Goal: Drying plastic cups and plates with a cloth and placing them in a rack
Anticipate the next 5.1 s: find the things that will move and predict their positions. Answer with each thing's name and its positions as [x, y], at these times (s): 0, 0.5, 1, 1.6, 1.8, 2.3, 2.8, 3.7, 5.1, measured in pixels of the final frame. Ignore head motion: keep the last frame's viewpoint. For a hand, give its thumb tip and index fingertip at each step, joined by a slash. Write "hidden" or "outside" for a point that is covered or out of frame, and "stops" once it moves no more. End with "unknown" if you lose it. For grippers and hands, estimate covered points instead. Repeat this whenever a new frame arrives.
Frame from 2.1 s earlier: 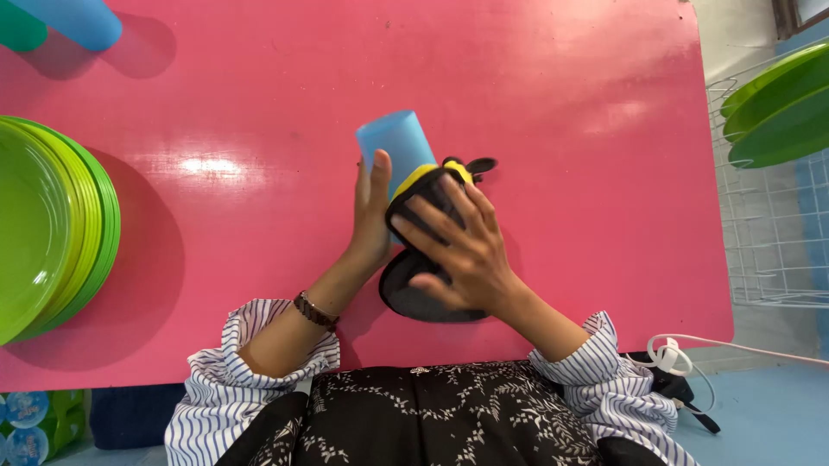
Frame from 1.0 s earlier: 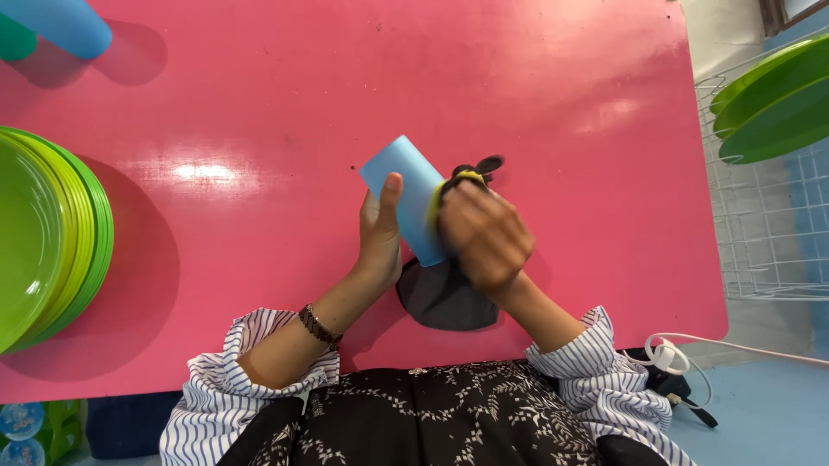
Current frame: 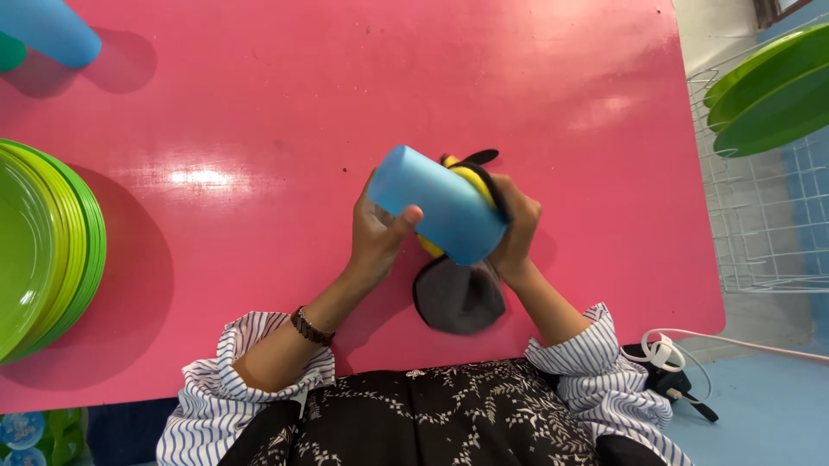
blue plastic cup: [437, 205] [368, 152] [423, 203] [430, 207] [427, 202] [433, 186] [459, 210] [419, 178] [419, 200]
grey and yellow cloth: [461, 272] [456, 235] [422, 287] [411, 294] [413, 288] [420, 273] [479, 238] [439, 248] [430, 281]
left hand: [421, 208]/[400, 164] [312, 140]/[345, 126] [403, 175]/[428, 164] [405, 192]/[418, 172] [392, 196]/[410, 171] [416, 202]/[407, 159] [429, 227]/[439, 193] [416, 192]/[418, 166] [427, 261]/[387, 150]
right hand: [472, 194]/[473, 184] [508, 186]/[496, 201] [377, 286]/[398, 272] [436, 266]/[432, 249] [435, 266]/[433, 251] [445, 233]/[448, 216] [527, 182]/[523, 168] [439, 219]/[452, 165] [451, 234]/[444, 223]

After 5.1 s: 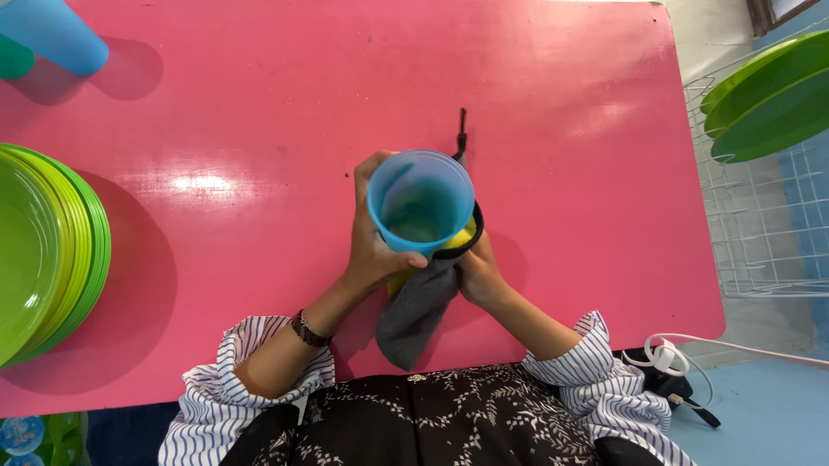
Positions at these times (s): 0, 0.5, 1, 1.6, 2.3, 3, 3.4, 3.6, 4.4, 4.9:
blue plastic cup: [420, 203] [442, 266] [384, 156] [427, 175] [428, 182] [380, 169] [411, 202] [404, 184] [418, 206] [358, 161]
grey and yellow cloth: [430, 285] [441, 215] [500, 217] [441, 255] [426, 260] [422, 253] [453, 239] [443, 239] [465, 230] [492, 224]
left hand: [428, 264]/[388, 154] [434, 244]/[427, 226] [413, 174]/[356, 126] [405, 186]/[362, 149] [410, 198]/[375, 141] [372, 164]/[362, 145] [406, 184]/[392, 165] [406, 181]/[400, 179] [402, 189]/[395, 160] [302, 157]/[328, 133]
right hand: [451, 239]/[444, 227] [466, 237]/[461, 220] [584, 230]/[568, 207] [456, 216]/[463, 228] [457, 230]/[455, 231] [436, 232]/[405, 209] [439, 241]/[450, 200] [412, 256]/[403, 244] [488, 230]/[481, 237] [501, 225]/[499, 230]

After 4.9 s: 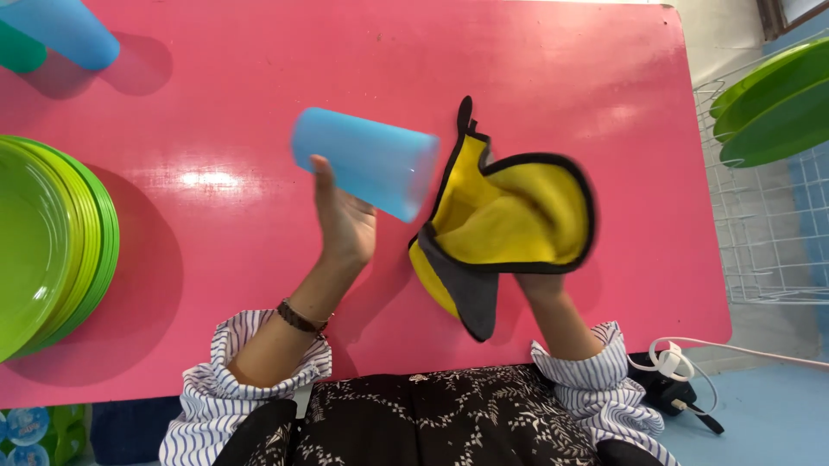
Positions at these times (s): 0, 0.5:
blue plastic cup: [367, 160] [424, 194]
grey and yellow cloth: [499, 227] [459, 258]
left hand: [312, 155]/[337, 132] [433, 214]/[368, 152]
right hand: [508, 227]/[505, 232] [481, 240]/[474, 231]

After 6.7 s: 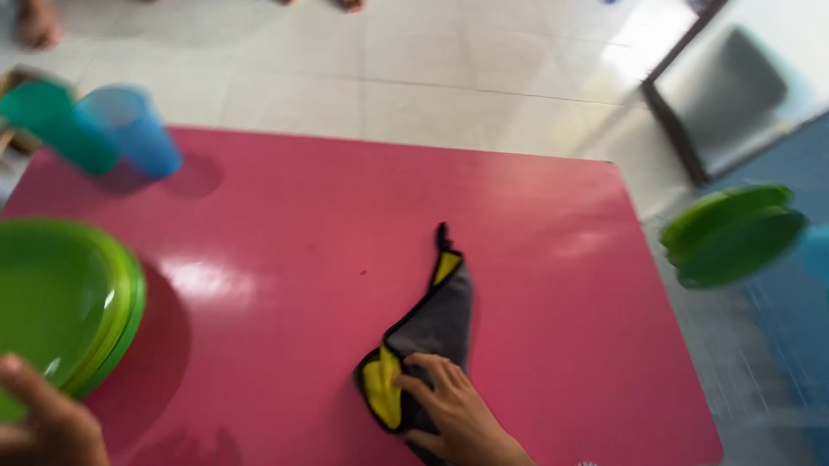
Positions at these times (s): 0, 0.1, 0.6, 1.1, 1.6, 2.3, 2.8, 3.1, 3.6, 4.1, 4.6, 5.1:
grey and yellow cloth: [425, 339] [423, 342] [424, 333] [426, 332] [447, 311] [513, 345] [450, 317] [472, 318] [466, 329] [485, 324] stops
green plastic plate: [32, 311] [32, 311] [32, 311] outside outside [392, 257] [434, 286] [443, 292] [436, 297] [447, 304] stops
left hand: [6, 365]/[2, 405] outside outside outside outside [323, 281]/[334, 277] [371, 289]/[389, 278] [348, 281]/[393, 264] [346, 278]/[397, 269] [354, 285]/[401, 275] [361, 283]/[412, 275] [346, 295]/[401, 279]
right hand: [406, 436]/[395, 383] [409, 432]/[397, 380] [431, 393]/[430, 382] [432, 439]/[408, 411] [458, 379]/[417, 364] [500, 367]/[476, 363] [413, 336]/[428, 268] [394, 306]/[417, 247] [385, 328]/[387, 275] [404, 295]/[423, 246] [411, 280]/[447, 235] [405, 293]/[427, 246]

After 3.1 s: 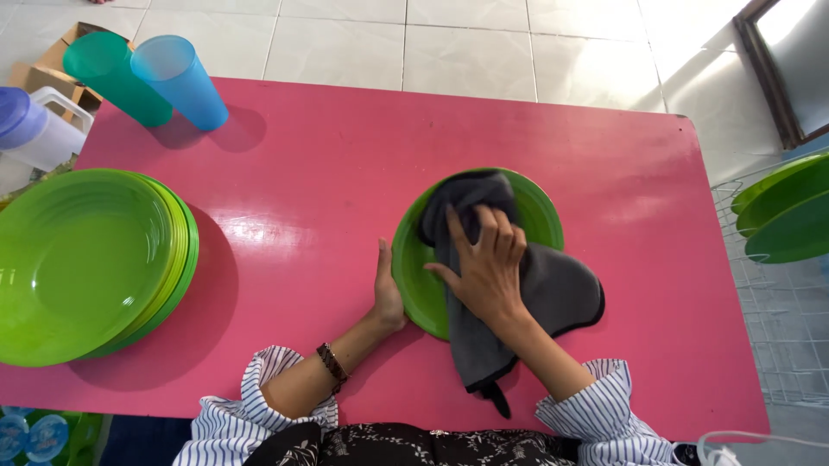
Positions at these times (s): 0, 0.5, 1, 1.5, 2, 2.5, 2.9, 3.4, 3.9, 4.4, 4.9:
grey and yellow cloth: [503, 282] [496, 293] [516, 289] [516, 283] [512, 286] [542, 304] [502, 297] [520, 284] [535, 280] [513, 284] [548, 278]
green plastic plate: [477, 255] [469, 260] [480, 267] [483, 270] [480, 267] [432, 222] [459, 242] [459, 251] [458, 248] [475, 272] [463, 256]
left hand: [380, 240]/[426, 225] [379, 237]/[430, 230] [386, 244]/[433, 237] [393, 243]/[443, 237] [378, 254]/[433, 241] [323, 254]/[350, 241] [367, 234]/[422, 231] [364, 242]/[407, 226] [361, 237]/[405, 226] [378, 249]/[433, 240] [387, 251]/[420, 241]
right hand: [425, 267]/[450, 209] [415, 287]/[418, 236] [435, 256]/[456, 208] [443, 241]/[482, 198] [436, 254]/[460, 208] [470, 265]/[485, 225] [412, 303]/[396, 269] [450, 273]/[433, 233] [476, 258]/[453, 221] [434, 254]/[444, 210] [472, 235]/[504, 191]

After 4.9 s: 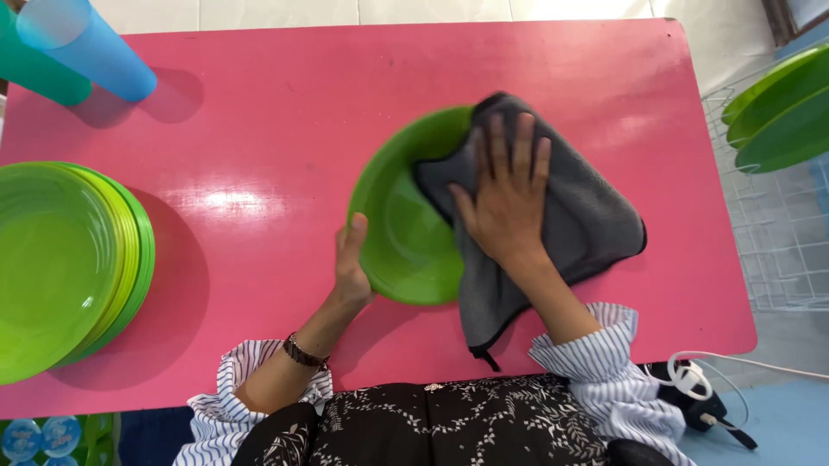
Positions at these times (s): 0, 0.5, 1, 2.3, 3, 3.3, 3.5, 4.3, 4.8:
grey and yellow cloth: [531, 220] [468, 277] [517, 257] [468, 245] [496, 248] [465, 267] [472, 234] [458, 258] [455, 225]
green plastic plate: [443, 206] [404, 161] [401, 167] [444, 197] [398, 167] [399, 162] [414, 175] [437, 188] [440, 199]
left hand: [355, 214]/[391, 198] [312, 224]/[357, 198] [299, 210]/[325, 177] [311, 203]/[376, 184] [297, 218]/[321, 177] [308, 219]/[322, 182] [308, 214]/[338, 178] [305, 221]/[357, 190] [307, 214]/[371, 209]
right hand: [448, 183]/[477, 130] [371, 295]/[349, 244] [447, 219]/[448, 168] [373, 236]/[357, 194] [432, 214]/[454, 169] [391, 274]/[372, 228] [407, 200]/[405, 151] [385, 266]/[353, 226] [391, 192]/[396, 142]

